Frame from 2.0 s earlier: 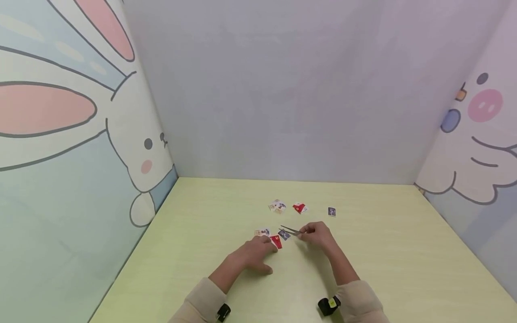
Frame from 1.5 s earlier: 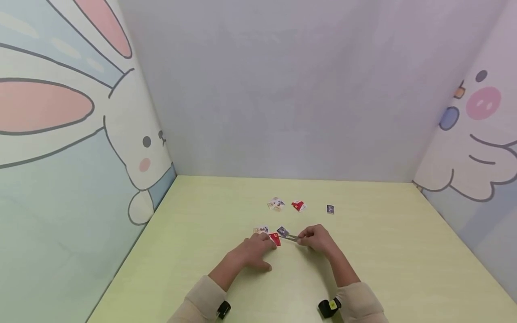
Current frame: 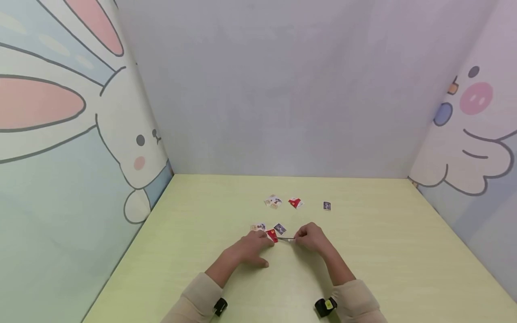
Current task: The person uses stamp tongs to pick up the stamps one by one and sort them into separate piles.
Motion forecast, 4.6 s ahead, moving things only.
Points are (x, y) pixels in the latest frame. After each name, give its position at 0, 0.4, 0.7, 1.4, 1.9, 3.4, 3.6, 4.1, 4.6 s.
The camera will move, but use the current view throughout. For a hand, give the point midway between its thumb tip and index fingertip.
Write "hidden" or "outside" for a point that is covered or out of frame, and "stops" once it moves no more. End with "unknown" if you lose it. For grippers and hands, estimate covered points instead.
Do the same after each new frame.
metal stamp tongs: (287, 239) (287, 239) (289, 238) (294, 234) (298, 232) (314, 218) (314, 216) (315, 211) (313, 209)
red and white stamp: (271, 236) (272, 236) (273, 234) (277, 229) (282, 226) (299, 210) (300, 207) (302, 203) (300, 202)
left hand: (272, 259) (272, 260) (272, 258) (274, 253) (277, 250) (284, 248) stops
right hand: (297, 244) (297, 245) (299, 242) (303, 240) (308, 237) (323, 225) (324, 223) (324, 218) (322, 216)

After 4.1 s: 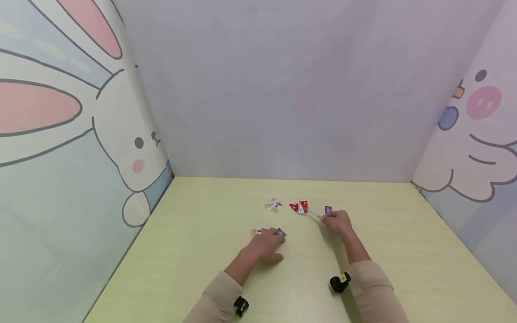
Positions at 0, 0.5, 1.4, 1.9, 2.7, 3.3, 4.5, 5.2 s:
metal stamp tongs: (317, 215) (315, 214) (317, 219) (312, 224) (304, 230) (297, 233) stops
right hand: (325, 222) (324, 220) (328, 227) (324, 233) (315, 238) (307, 240) stops

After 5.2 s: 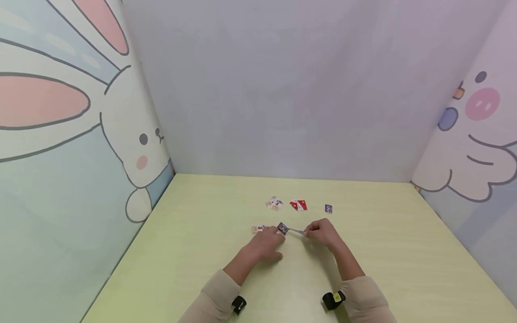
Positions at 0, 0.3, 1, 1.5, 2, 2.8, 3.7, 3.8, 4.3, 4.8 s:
metal stamp tongs: (297, 231) (298, 232) (310, 234) (318, 234) (323, 234) (328, 231) (338, 226) (338, 226) (340, 220) (341, 218)
dark purple stamp: (283, 228) (283, 229) (294, 231) (303, 229) (308, 228) (314, 224) (323, 218) (323, 218) (326, 213) (329, 210)
left hand: (284, 252) (283, 253) (273, 254) (263, 251) (256, 249) stops
right hand: (307, 237) (308, 237) (321, 242) (330, 242) (335, 242) (341, 240) (348, 235) (348, 234) (350, 229) (353, 225)

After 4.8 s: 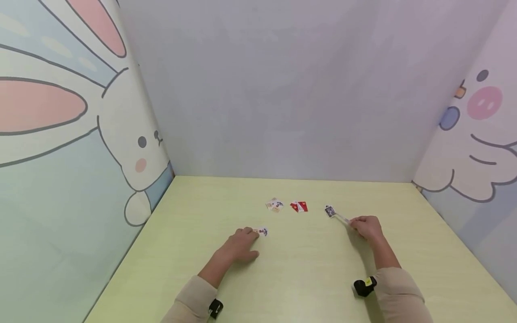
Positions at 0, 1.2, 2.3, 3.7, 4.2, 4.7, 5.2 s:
metal stamp tongs: (343, 219) (340, 221) (312, 224) (285, 234) (281, 234) stops
right hand: (354, 227) (351, 230) (322, 233) (295, 241) (290, 241) stops

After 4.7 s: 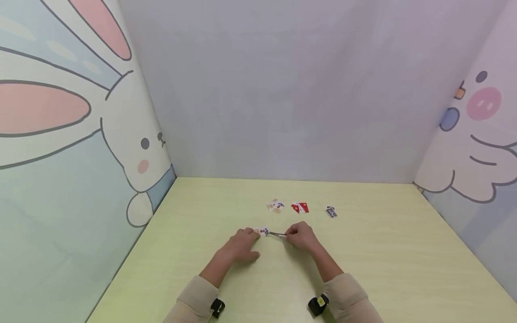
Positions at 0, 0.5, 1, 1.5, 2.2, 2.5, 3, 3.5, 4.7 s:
metal stamp tongs: (278, 234) (278, 234) (281, 230) (285, 226) (288, 220) (288, 217) (288, 216) (289, 215) (298, 222)
white, peach and purple stamp: (262, 231) (261, 231) (265, 227) (269, 222) (272, 214) (273, 212) stops
left hand: (259, 249) (259, 249) (260, 246) (262, 242) (263, 238) (262, 235) (261, 234) (263, 236) (262, 240)
right hand: (286, 241) (287, 240) (291, 237) (294, 233) (297, 226) (297, 223) (297, 223) (297, 223) (306, 232)

